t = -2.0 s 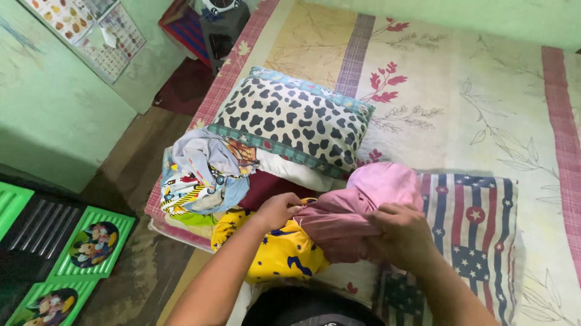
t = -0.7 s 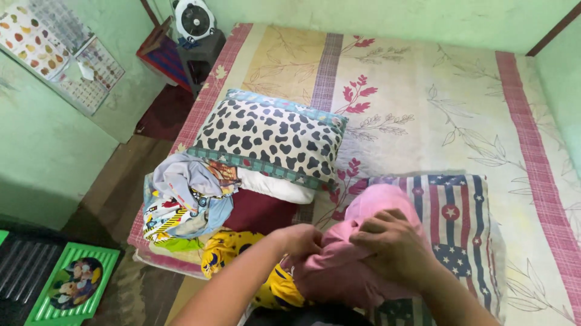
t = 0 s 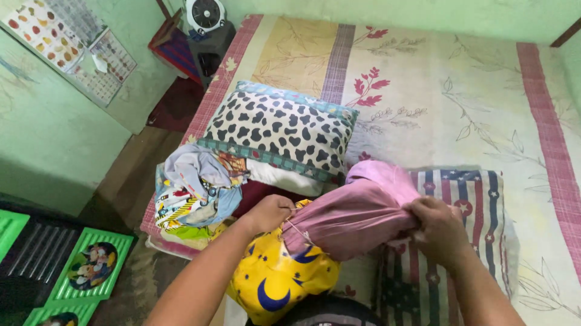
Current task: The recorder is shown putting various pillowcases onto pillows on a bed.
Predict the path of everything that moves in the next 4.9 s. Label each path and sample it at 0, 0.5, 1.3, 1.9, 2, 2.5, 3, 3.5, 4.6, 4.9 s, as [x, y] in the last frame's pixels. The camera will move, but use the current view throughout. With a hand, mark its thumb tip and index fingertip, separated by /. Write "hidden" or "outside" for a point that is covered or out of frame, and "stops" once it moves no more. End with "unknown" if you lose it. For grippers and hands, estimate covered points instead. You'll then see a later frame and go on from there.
pink bolster pillow: [363, 213] [325, 233] [360, 244] [355, 235] [365, 231] [404, 226] [390, 220] [349, 227] [284, 219] [252, 212]
yellow moon-and-star pillowcase: [280, 272] [261, 299] [287, 249] [278, 212] [278, 209] [270, 197] [283, 180] [308, 162] [243, 159] [241, 163]
left hand: [290, 214]/[292, 217] [285, 231]/[290, 221] [313, 249]/[320, 216] [267, 217]/[259, 192] [257, 214]/[238, 179] [189, 189]/[190, 178] [237, 173]/[246, 172] [271, 118]/[288, 111] [262, 194]/[251, 167] [222, 175]/[222, 157]
right hand: [405, 226]/[400, 209] [339, 266]/[321, 242] [356, 233]/[352, 216] [378, 221]/[358, 198] [394, 221]/[371, 198] [449, 223]/[435, 202] [419, 185]/[404, 165] [353, 214]/[375, 182] [287, 200]/[297, 182] [263, 214]/[271, 188]

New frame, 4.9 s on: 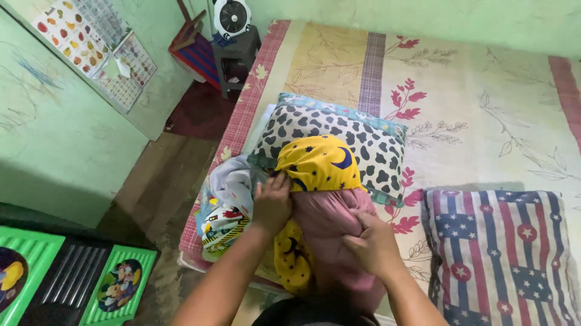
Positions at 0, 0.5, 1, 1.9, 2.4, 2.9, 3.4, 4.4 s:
pink bolster pillow: [334, 235] [333, 240] [331, 247] [355, 258] [359, 262] [374, 231] [359, 264] [438, 277]
yellow moon-and-star pillowcase: [309, 181] [280, 189] [269, 183] [269, 215] [257, 215] [327, 165] [356, 176] [300, 205]
left hand: [289, 194]/[289, 175] [256, 163]/[258, 161] [231, 144]/[233, 151] [250, 146]/[244, 149] [232, 140]/[227, 142] [307, 179]/[300, 159] [335, 154]/[345, 157] [261, 143]/[243, 152]
right hand: [347, 238]/[352, 210] [362, 248]/[360, 215] [376, 282]/[365, 242] [408, 313]/[387, 276] [423, 292]/[403, 261] [422, 240]/[411, 216] [366, 243]/[396, 204] [475, 306]/[460, 258]

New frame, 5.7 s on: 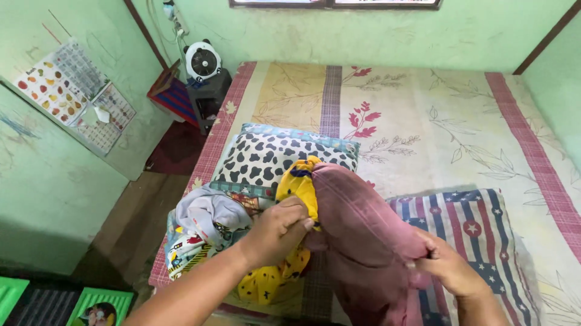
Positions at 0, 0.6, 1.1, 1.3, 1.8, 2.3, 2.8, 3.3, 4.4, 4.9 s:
pink bolster pillow: [368, 245] [363, 254] [356, 251] [349, 251] [350, 247] [433, 204] [346, 204] [346, 204] hidden hidden
yellow moon-and-star pillowcase: [286, 226] [301, 230] [291, 239] [290, 242] [277, 256] [231, 240] [236, 215] [213, 212] outside outside
left hand: [309, 224]/[302, 228] [288, 232]/[282, 229] [294, 187]/[284, 190] [290, 190]/[279, 194] [280, 197]/[273, 204] [187, 175]/[197, 180] [214, 165]/[225, 165] [119, 185]/[131, 184] outside outside
right hand: [414, 265]/[397, 231] [373, 243]/[375, 215] [357, 248]/[364, 227] [359, 250]/[364, 227] [379, 250]/[379, 226] [474, 169]/[503, 167] [325, 197]/[334, 167] [270, 209]/[263, 208] outside/[86, 312] outside

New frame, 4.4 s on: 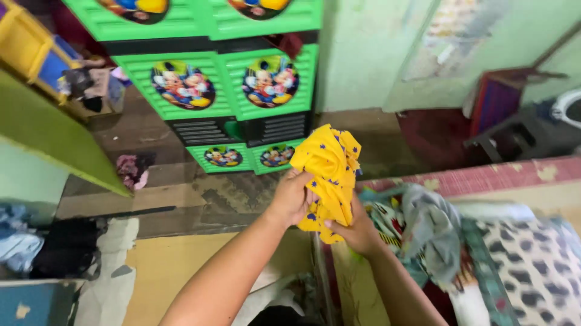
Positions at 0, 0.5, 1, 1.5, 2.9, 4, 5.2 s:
yellow moon-and-star pillowcase: [329, 181] [219, 174] [134, 171] [56, 203] outside outside outside
left hand: [316, 173]/[327, 161] [173, 178]/[162, 160] [129, 175]/[112, 176] [24, 199]/outside outside [114, 128]/[119, 117] [329, 204]/[342, 199]
right hand: [329, 224]/[343, 187] [215, 178]/[211, 147] [105, 156]/[100, 150] outside outside [126, 140]/[135, 128] [338, 244]/[353, 249]

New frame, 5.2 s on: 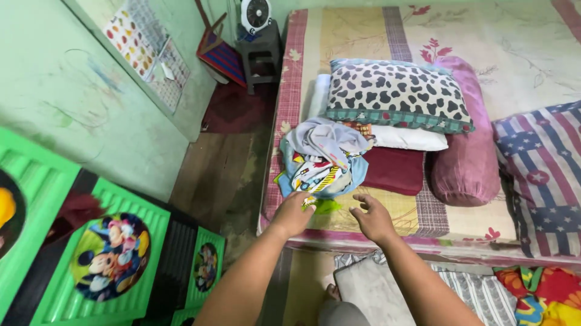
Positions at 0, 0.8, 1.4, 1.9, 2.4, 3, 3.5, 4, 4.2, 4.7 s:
pale grey pillowcase with orange print: [329, 140] [324, 127] [342, 118] [398, 249] outside outside outside hidden hidden outside
left hand: [313, 206]/[307, 193] [307, 173]/[304, 167] [329, 160]/[325, 136] [399, 217]/[406, 219] outside outside outside unknown
right hand: [351, 208]/[355, 196] [333, 168]/[338, 161] [375, 140]/[380, 139] outside outside unknown

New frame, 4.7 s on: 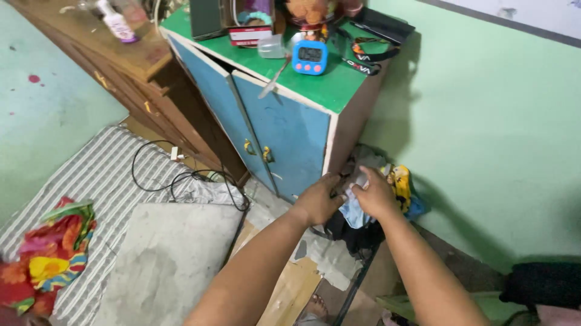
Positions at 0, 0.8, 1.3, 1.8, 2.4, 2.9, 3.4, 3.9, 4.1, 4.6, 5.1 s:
white construction-vehicle print pillowcase: outside outside outside outside outside outside outside outside outside outside [115, 286]
left hand: [342, 198]/[337, 176] outside outside outside outside outside outside outside outside outside [157, 275]/[164, 260]
right hand: [352, 184]/[364, 164] [87, 309]/[82, 284] outside outside outside outside outside outside outside outside [150, 243]/[149, 211]

